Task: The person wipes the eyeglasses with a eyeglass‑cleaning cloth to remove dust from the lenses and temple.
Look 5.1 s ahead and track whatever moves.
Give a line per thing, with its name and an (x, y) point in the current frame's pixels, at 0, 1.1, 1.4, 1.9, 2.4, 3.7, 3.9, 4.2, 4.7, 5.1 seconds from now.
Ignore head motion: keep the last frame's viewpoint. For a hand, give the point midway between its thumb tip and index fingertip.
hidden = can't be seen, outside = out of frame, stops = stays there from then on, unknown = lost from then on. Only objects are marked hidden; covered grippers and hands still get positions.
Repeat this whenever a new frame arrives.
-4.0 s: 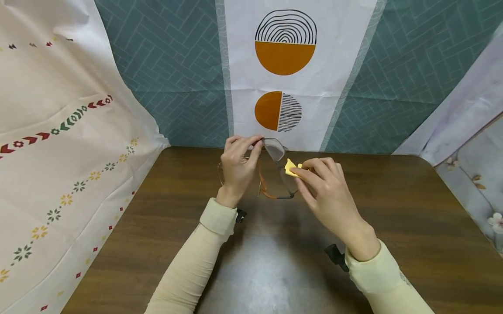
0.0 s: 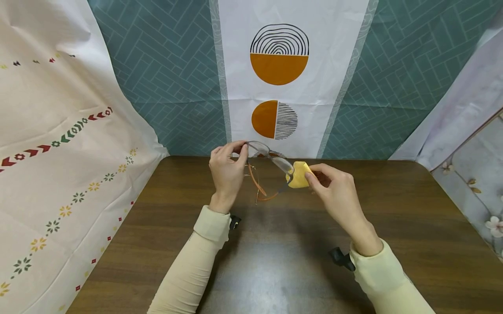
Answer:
gray eyeglasses with orange temples: (269, 157) (275, 153) (286, 149) (292, 163) (287, 182) (287, 180) (286, 176) (281, 166) (275, 159) (270, 155)
yellow cleaning cloth: (299, 174) (299, 168) (310, 164) (317, 167) (309, 176) (312, 169) (313, 168) (314, 166) (324, 163) (323, 163)
left hand: (243, 143) (246, 146) (261, 147) (278, 161) (285, 186) (287, 181) (287, 178) (281, 169) (272, 161) (268, 155)
right hand: (303, 174) (298, 168) (308, 163) (317, 166) (308, 176) (312, 166) (312, 167) (315, 165) (324, 162) (324, 162)

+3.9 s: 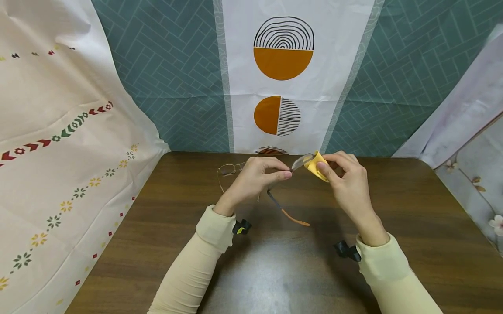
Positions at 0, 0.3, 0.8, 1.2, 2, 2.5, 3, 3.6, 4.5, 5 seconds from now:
gray eyeglasses with orange temples: (289, 174) (285, 163) (278, 156) (273, 152) (284, 166) (287, 172) (290, 175) (281, 168) (270, 169) (277, 171)
yellow cleaning cloth: (317, 166) (318, 164) (328, 160) (328, 160) (323, 148) (307, 152) (304, 152) (318, 162) (320, 176) (333, 156)
left hand: (290, 175) (285, 166) (276, 158) (272, 152) (283, 166) (288, 172) (290, 176) (281, 169) (268, 169) (276, 172)
right hand: (316, 164) (319, 163) (328, 159) (328, 159) (323, 144) (306, 149) (306, 151) (317, 160) (321, 176) (332, 155)

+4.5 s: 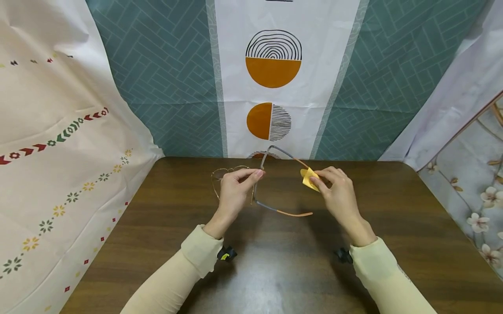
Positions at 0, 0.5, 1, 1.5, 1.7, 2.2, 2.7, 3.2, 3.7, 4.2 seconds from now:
gray eyeglasses with orange temples: (262, 171) (268, 173) (272, 177) (268, 174) (266, 172) (262, 169) (260, 167) (257, 162) (261, 161) (266, 159)
yellow cleaning cloth: (310, 178) (321, 158) (288, 158) (294, 160) (300, 163) (307, 166) (313, 172) (320, 174) (308, 179) (270, 191)
left hand: (260, 171) (268, 174) (274, 178) (269, 174) (266, 172) (261, 169) (257, 167) (254, 162) (258, 160) (266, 160)
right hand: (311, 178) (320, 157) (286, 156) (294, 159) (299, 161) (307, 165) (313, 171) (320, 173) (307, 178) (268, 189)

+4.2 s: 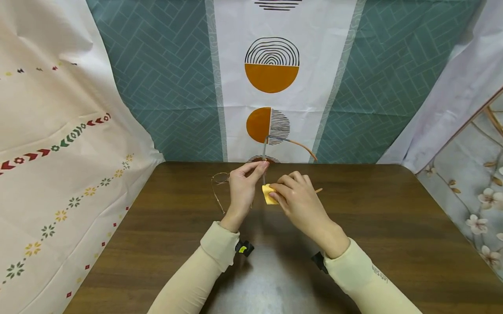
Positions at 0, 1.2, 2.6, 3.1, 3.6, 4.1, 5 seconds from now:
gray eyeglasses with orange temples: (265, 162) (259, 160) (254, 160) (266, 162) (263, 163) (257, 162) (252, 158)
yellow cleaning cloth: (270, 194) (283, 195) (322, 186) (274, 192) (270, 195) (283, 195) (304, 189)
left hand: (265, 163) (258, 161) (252, 160) (266, 163) (263, 163) (256, 161) (250, 158)
right hand: (268, 192) (283, 196) (319, 185) (272, 190) (270, 194) (284, 193) (304, 191)

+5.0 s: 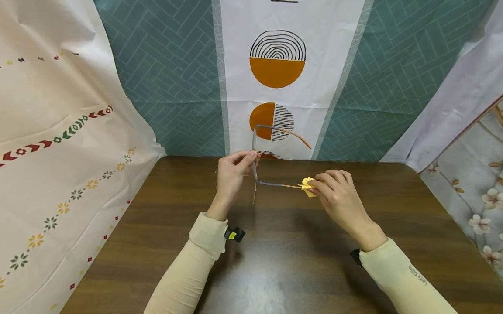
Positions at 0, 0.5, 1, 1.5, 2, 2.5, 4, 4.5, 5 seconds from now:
gray eyeglasses with orange temples: (256, 154) (257, 155) (255, 154) (260, 156) (261, 157) (264, 160) (278, 171) (276, 168) (279, 172)
yellow cleaning cloth: (308, 187) (315, 187) (319, 180) (304, 176) (300, 183) (296, 183) (291, 160) stops
left hand: (255, 154) (255, 154) (253, 153) (258, 156) (260, 157) (263, 159) (277, 170) (274, 167) (278, 172)
right hand: (308, 188) (313, 187) (319, 179) (304, 175) (296, 182) (295, 178) (287, 161) (280, 167) (284, 168)

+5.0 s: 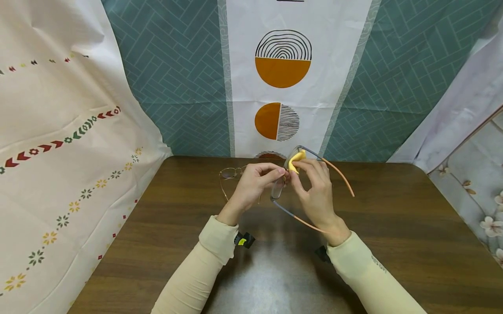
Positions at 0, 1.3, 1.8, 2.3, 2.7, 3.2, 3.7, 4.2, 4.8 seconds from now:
yellow cleaning cloth: (296, 160) (300, 162) (300, 161) (299, 163) (304, 159) (303, 161) (298, 167) (303, 165) (299, 173)
right hand: (290, 168) (296, 171) (297, 171) (293, 170) (297, 165) (299, 161) (293, 170) (297, 166) (304, 170)

